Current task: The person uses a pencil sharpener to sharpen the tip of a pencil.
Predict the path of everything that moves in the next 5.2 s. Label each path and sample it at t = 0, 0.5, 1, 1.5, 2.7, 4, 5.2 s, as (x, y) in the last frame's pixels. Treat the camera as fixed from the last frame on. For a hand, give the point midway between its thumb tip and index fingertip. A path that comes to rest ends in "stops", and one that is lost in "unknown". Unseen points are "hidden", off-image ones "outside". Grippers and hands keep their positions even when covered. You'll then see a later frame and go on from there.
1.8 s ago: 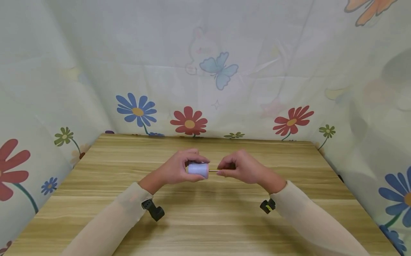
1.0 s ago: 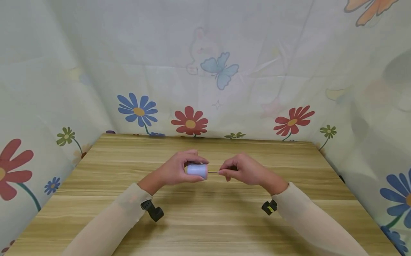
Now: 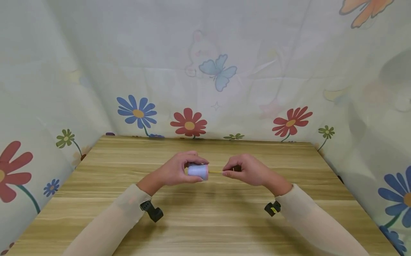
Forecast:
lavender pencil sharpener with pink top: (198, 171) (200, 172) (198, 169) (198, 169) (204, 173) (207, 176) (207, 176)
yellow pencil: (222, 172) (223, 172) (230, 169) (232, 166) (234, 173) (234, 182) (234, 184)
right hand: (218, 175) (219, 175) (226, 172) (228, 168) (228, 170) (227, 179) (227, 181)

